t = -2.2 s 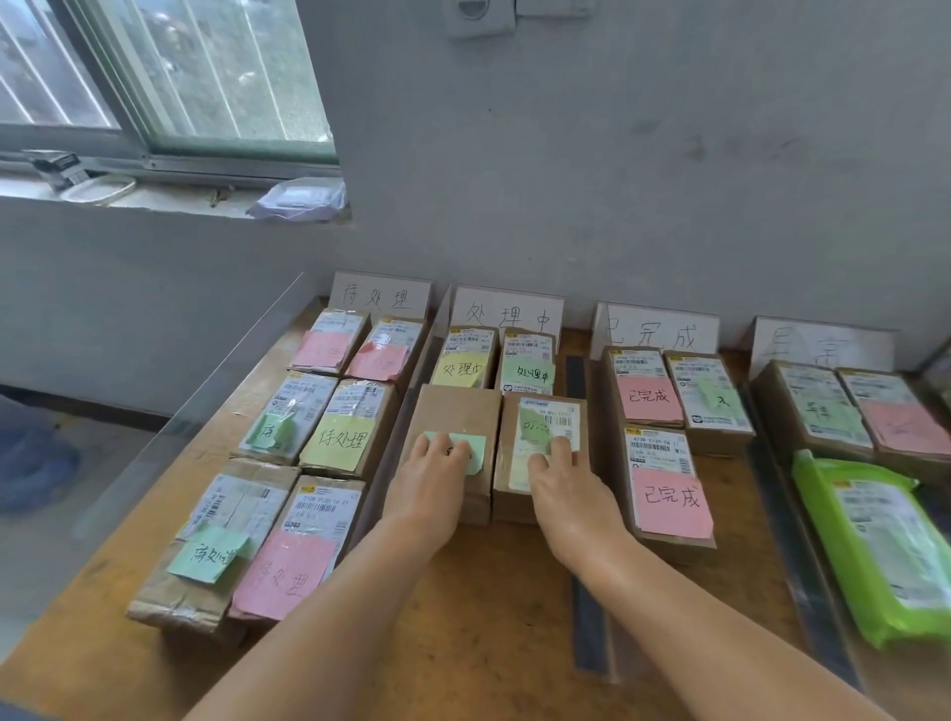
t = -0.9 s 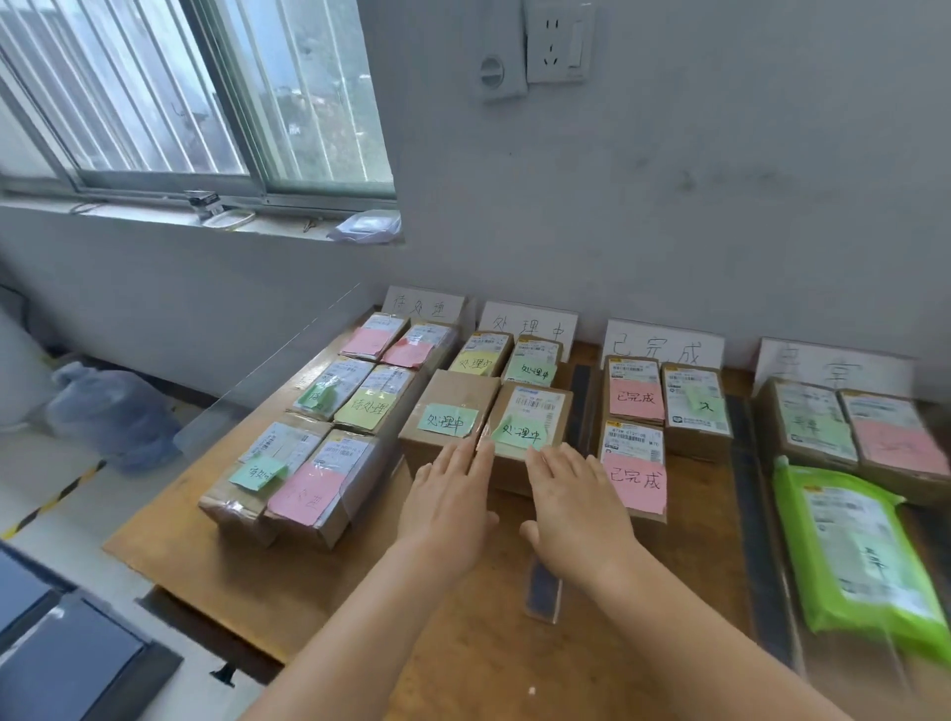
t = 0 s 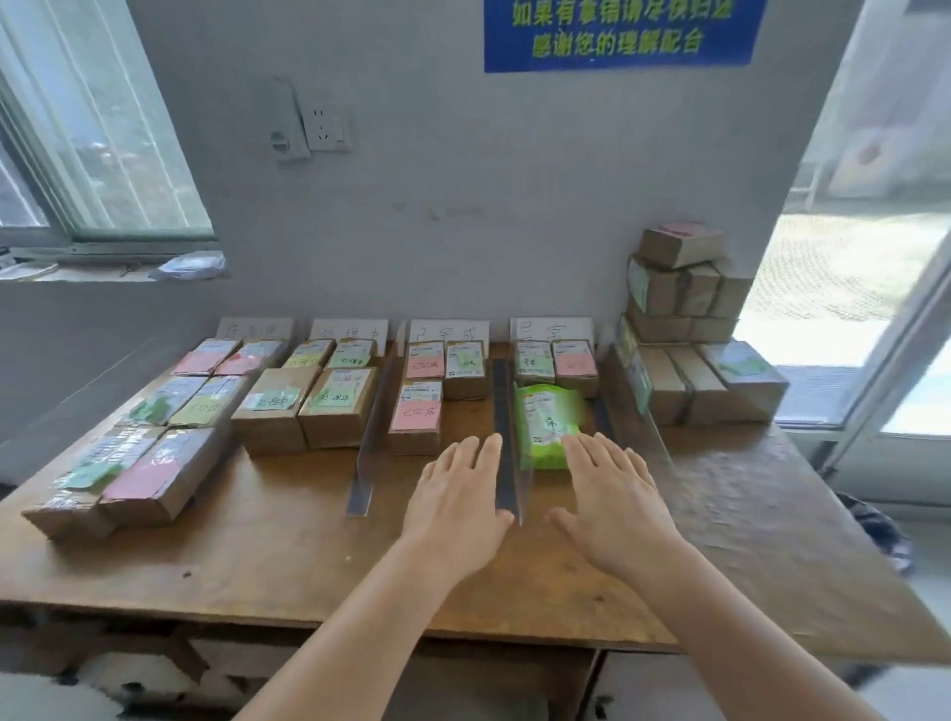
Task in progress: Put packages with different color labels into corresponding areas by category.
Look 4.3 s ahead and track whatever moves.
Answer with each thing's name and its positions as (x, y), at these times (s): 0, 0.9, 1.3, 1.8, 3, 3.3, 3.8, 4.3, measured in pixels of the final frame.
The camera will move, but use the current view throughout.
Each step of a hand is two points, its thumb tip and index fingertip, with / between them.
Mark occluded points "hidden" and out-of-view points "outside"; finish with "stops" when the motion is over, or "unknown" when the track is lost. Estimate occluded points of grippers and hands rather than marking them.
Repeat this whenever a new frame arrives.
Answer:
cardboard box with green 处理中 note: (663, 384) (663, 384) (658, 370) (676, 394) (736, 447) (742, 441) (709, 453) (714, 450)
cardboard box with green 完成 note: (698, 382) (698, 382) (693, 367) (713, 391) (778, 446) (786, 448) (765, 462) (769, 455)
left hand: (511, 498)/(496, 417) (705, 394)/(683, 352) (681, 407)/(668, 368) (715, 427)/(690, 396) (772, 460)/(731, 445) (774, 458)/(734, 436) (756, 476)/(695, 437) (747, 470)/(711, 451)
right hand: (540, 497)/(560, 420) (722, 393)/(729, 351) (693, 405)/(699, 365) (712, 437)/(714, 395) (781, 462)/(808, 447) (800, 461)/(817, 451) (816, 476)/(802, 453) (795, 465)/(795, 457)

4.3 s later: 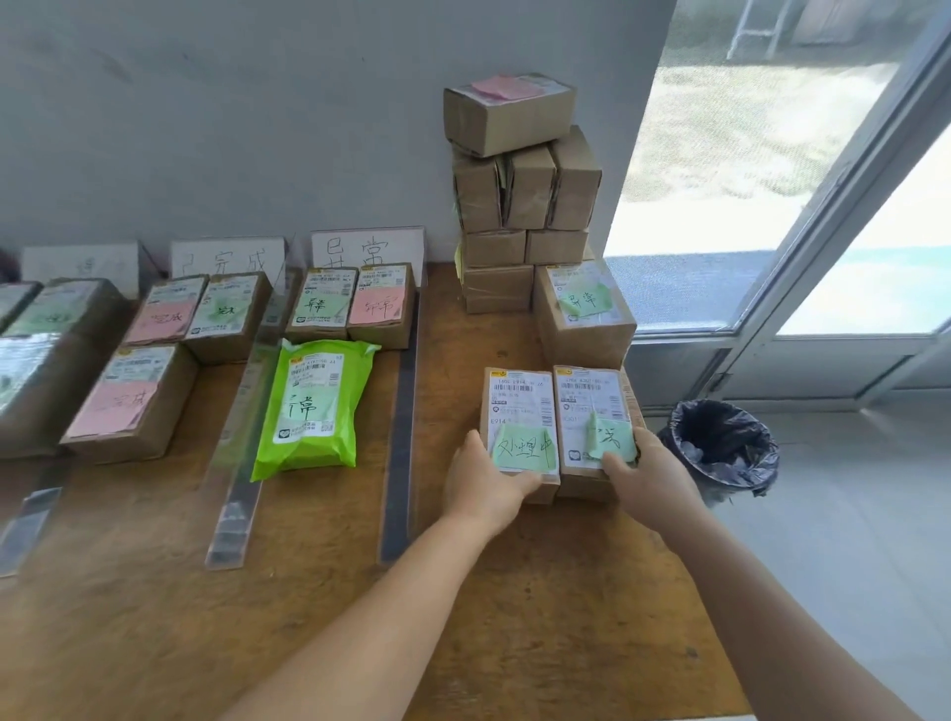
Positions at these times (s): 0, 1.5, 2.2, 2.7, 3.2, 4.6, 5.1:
cardboard box with green 处理中 note: (522, 428) outside outside outside outside outside outside
cardboard box with green 完成 note: (594, 425) (141, 339) (195, 390) stops
left hand: (539, 470)/(505, 439) outside outside outside outside outside (115, 705)/(110, 559)
right hand: (608, 451)/(618, 433) (128, 381)/(171, 321) (190, 426)/(222, 368) (22, 386)/(73, 333) outside outside outside/(229, 579)

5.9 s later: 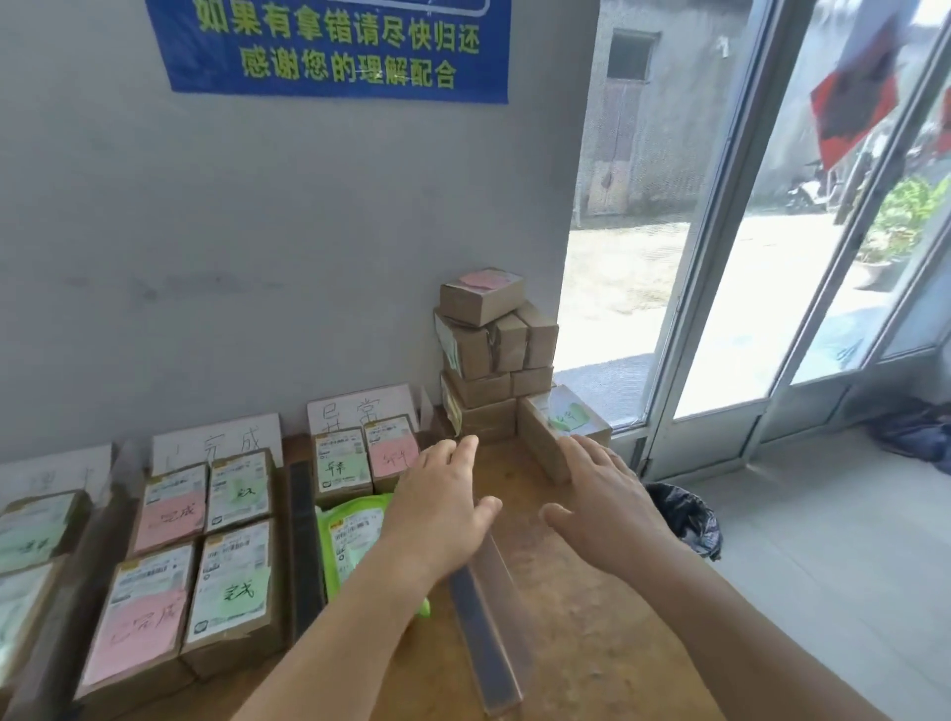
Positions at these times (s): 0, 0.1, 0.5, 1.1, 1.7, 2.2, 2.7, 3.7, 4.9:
cardboard box with pink note: (481, 296) (481, 296) (481, 296) (487, 294) (475, 276) (404, 321) (399, 341) (398, 366) outside
cardboard box with green 处理中 note: (464, 346) (464, 346) (464, 346) (464, 346) (464, 346) (459, 326) (455, 328) (461, 350) outside
left hand: (503, 484)/(474, 416) (499, 452)/(471, 390) (498, 358)/(467, 311) (498, 304)/(447, 262) (493, 292)/(441, 256) (434, 335)/(371, 315) (426, 356)/(367, 341) (455, 396)/(367, 384) outside
right hand: (538, 497)/(561, 420) (535, 467)/(561, 399) (535, 378)/(549, 333) (524, 320)/(531, 290) (496, 312)/(502, 279) (448, 353)/(472, 312) (453, 339)/(472, 319) (493, 375)/(493, 356) outside

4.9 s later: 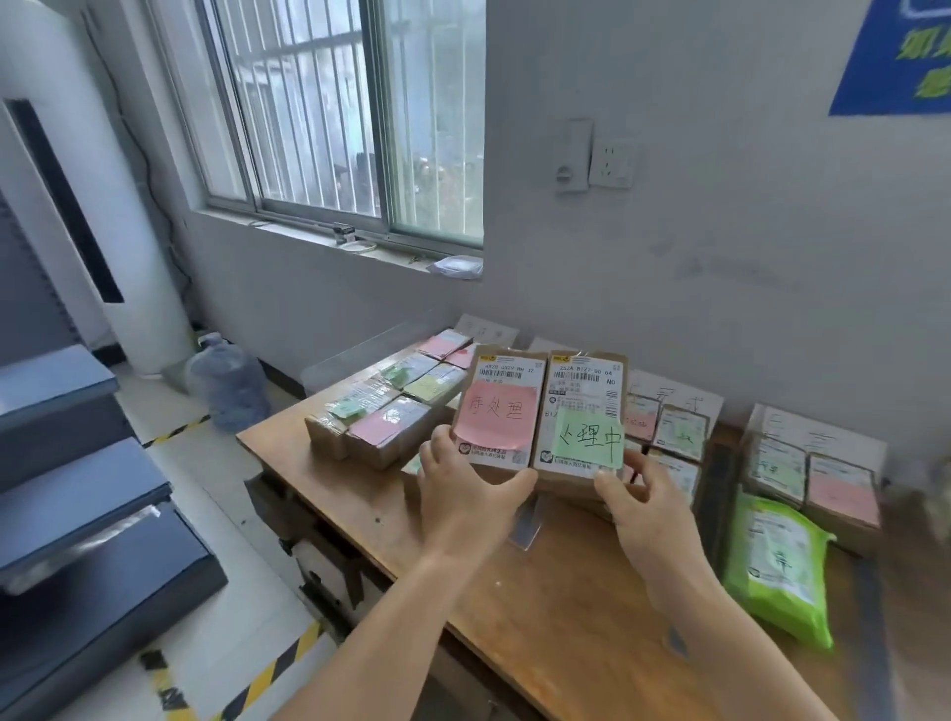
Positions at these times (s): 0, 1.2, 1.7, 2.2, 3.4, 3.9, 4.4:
cardboard box with pink note: (499, 409) (403, 345) (397, 353) (389, 359) (431, 352) (421, 356) (421, 356)
cardboard box with green 处理中 note: (582, 419) (488, 373) (494, 446) (485, 479) stops
left hand: (532, 466)/(450, 417) (407, 381)/(373, 351) (390, 387)/(369, 358) (382, 392)/(361, 364) (434, 376)/(407, 361) (414, 374)/(405, 332) (432, 425)/(443, 369)
right hand: (601, 464)/(614, 442) (477, 397)/(507, 388) (480, 470)/(514, 461) (487, 500)/(496, 498) (424, 374)/(428, 367) (416, 362)/(438, 343) (440, 421)/(480, 388)

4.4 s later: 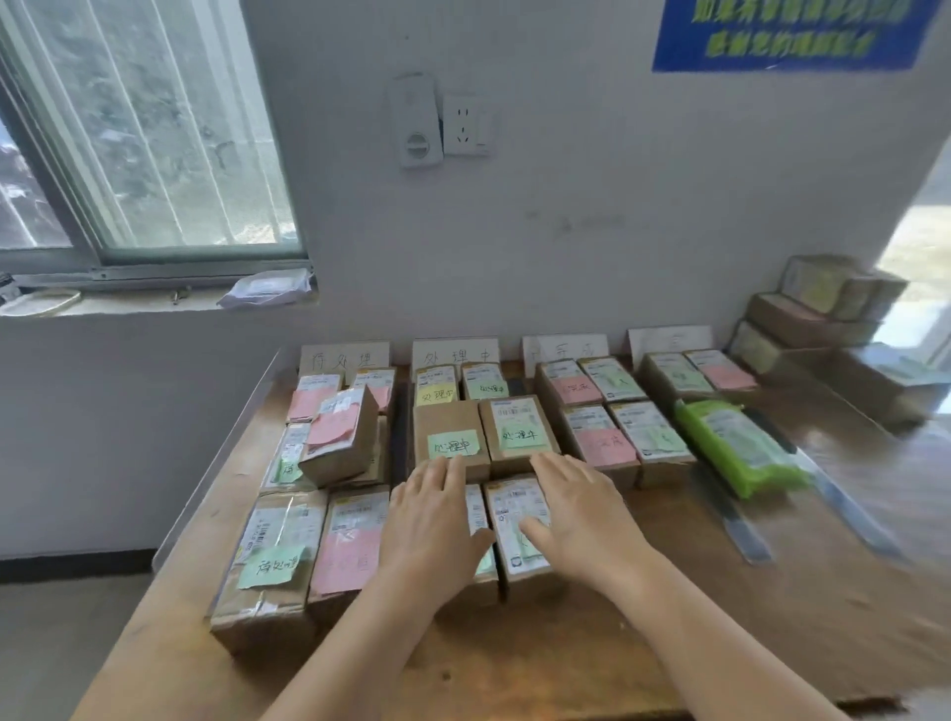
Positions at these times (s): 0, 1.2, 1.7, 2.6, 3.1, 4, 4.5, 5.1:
cardboard box with yellow 异常 note: (825, 285) (825, 285) (825, 285) (821, 282) (815, 280) (928, 371) outside (926, 488)
cardboard box with yellow 异常 note: (877, 293) (877, 293) (877, 293) (884, 269) (876, 265) outside outside outside
left hand: (495, 514)/(459, 435) outside outside/(904, 303) (884, 287)/(836, 267) (872, 289)/(835, 269) outside outside outside
right hand: (513, 504)/(528, 435) outside outside (900, 275)/(907, 265) (880, 277)/(885, 277) outside outside outside

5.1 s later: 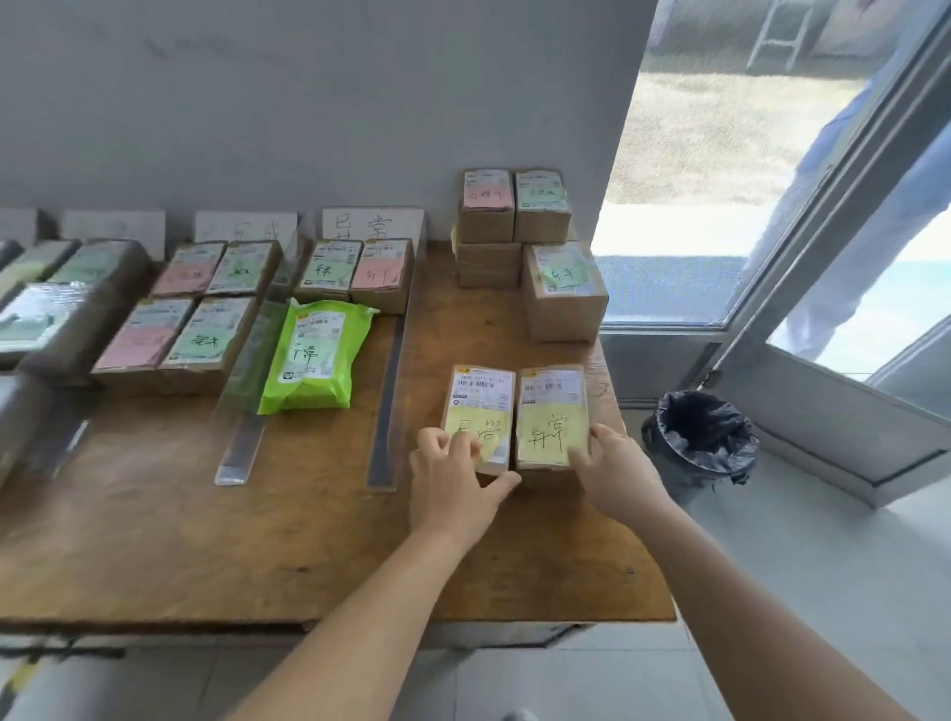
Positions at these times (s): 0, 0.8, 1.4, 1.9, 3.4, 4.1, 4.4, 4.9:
cardboard box with yellow 异常 note: (480, 418) (490, 374) (326, 289) (177, 278) (214, 278) (259, 419) (269, 451) (258, 442)
cardboard box with yellow 异常 note: (551, 419) (569, 371) (436, 269) (324, 289) (367, 331) (371, 343) stops
left hand: (515, 461)/(481, 445) (482, 421)/(446, 395) (314, 341)/(282, 329) (171, 320)/(141, 297) (216, 319)/(193, 298) (266, 468)/(243, 414) (257, 505)/(240, 444) (261, 503)/(266, 446)
right hand: (574, 444)/(586, 429) (589, 411)/(592, 381) (470, 308)/(477, 266) (343, 318)/(370, 279) (364, 365)/(363, 341) (271, 479)/(306, 396) (290, 513)/(305, 436) (294, 495)/(295, 428)

